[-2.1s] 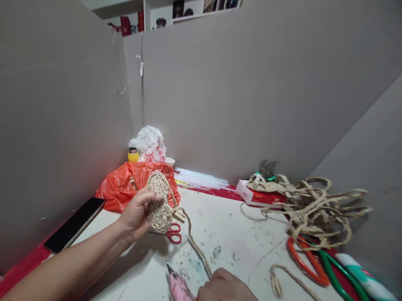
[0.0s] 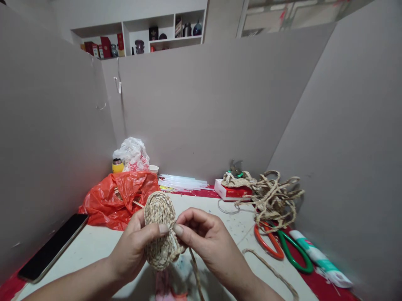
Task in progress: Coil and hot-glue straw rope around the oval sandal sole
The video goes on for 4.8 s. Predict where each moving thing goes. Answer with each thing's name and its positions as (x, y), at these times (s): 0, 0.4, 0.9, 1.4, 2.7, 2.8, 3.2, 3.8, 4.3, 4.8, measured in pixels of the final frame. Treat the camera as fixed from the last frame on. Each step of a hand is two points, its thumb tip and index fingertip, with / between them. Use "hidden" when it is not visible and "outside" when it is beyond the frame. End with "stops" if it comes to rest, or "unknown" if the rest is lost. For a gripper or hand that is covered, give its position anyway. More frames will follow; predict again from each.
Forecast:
braided straw rope strand: (193, 263) (191, 264) (190, 264) (190, 261) (189, 259) (185, 264) (183, 266) (186, 269) stops
left hand: (169, 225)/(169, 222) (166, 223)/(168, 225) (169, 222)/(168, 226) (168, 219)/(167, 224) (168, 220)/(170, 224) (168, 222)/(170, 225) (169, 219)/(169, 226) (171, 218)/(170, 225) (166, 217)/(164, 222) (170, 225)/(166, 225)
right hand: (171, 229)/(177, 231) (173, 228)/(177, 230) (173, 225)/(176, 227) (172, 220)/(175, 224) (182, 216)/(179, 220) (179, 220)/(179, 226) (172, 226)/(175, 230) (171, 223)/(175, 228) (170, 230)/(172, 232) (170, 236)/(174, 239)

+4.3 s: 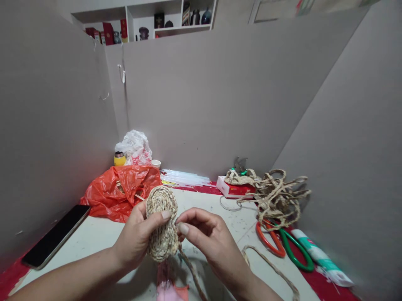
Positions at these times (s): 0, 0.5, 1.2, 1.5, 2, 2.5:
oval woven straw sandal sole: (162, 223) (165, 227) (164, 224) (165, 222) (165, 225) (165, 214)
left hand: (172, 212)/(169, 217) (175, 221)/(171, 221) (175, 217)/(174, 219) (174, 221)/(177, 218) (173, 222)/(172, 223) (174, 213)/(173, 214)
right hand: (176, 225)/(177, 228) (175, 232)/(179, 235) (177, 225)/(180, 232) (177, 223)/(181, 229) (178, 224)/(178, 233) (182, 218)/(182, 225)

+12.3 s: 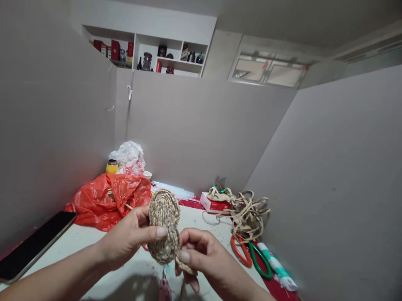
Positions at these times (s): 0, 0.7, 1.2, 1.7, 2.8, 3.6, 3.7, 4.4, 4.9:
oval woven straw sandal sole: (164, 227) (168, 229) (171, 233) (170, 240) (175, 250) (174, 247) (174, 247) (174, 246) (177, 255)
braided straw rope strand: (185, 268) (179, 274) (183, 285) (178, 297) outside outside outside (190, 294) outside
left hand: (167, 233)/(171, 230) (177, 236)/(178, 228) (178, 243)/(177, 236) (181, 247)/(176, 243) (184, 261)/(180, 250) (185, 257)/(181, 246) (185, 257)/(181, 246) (184, 247)/(187, 239) (186, 252)/(193, 254)
right hand: (178, 255)/(179, 252) (184, 259)/(176, 257) (189, 257)/(182, 251) (185, 258)/(182, 259) (190, 267)/(185, 257) (190, 270)/(183, 256) (190, 273)/(183, 254) (193, 247)/(192, 255) (192, 256)/(188, 260)

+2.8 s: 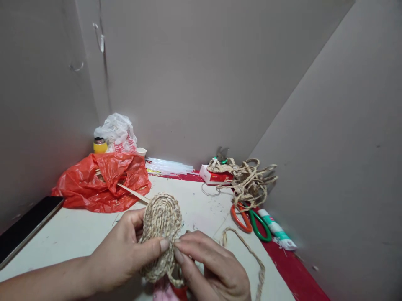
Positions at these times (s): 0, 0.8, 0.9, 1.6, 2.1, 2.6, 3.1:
braided straw rope strand: (175, 280) (180, 272) (180, 276) (187, 264) (192, 284) (192, 286) (190, 266)
left hand: (173, 251)/(169, 237) (173, 248)/(170, 232) (173, 247)/(170, 232) (171, 236)/(178, 223) (174, 241)/(185, 239) (177, 246)/(183, 243) (173, 235)/(183, 232)
right hand: (182, 254)/(172, 248) (182, 256)/(171, 245) (183, 258)/(171, 244) (185, 231)/(184, 239) (184, 242)/(179, 248) (183, 242)/(178, 250) (184, 234)/(182, 246)

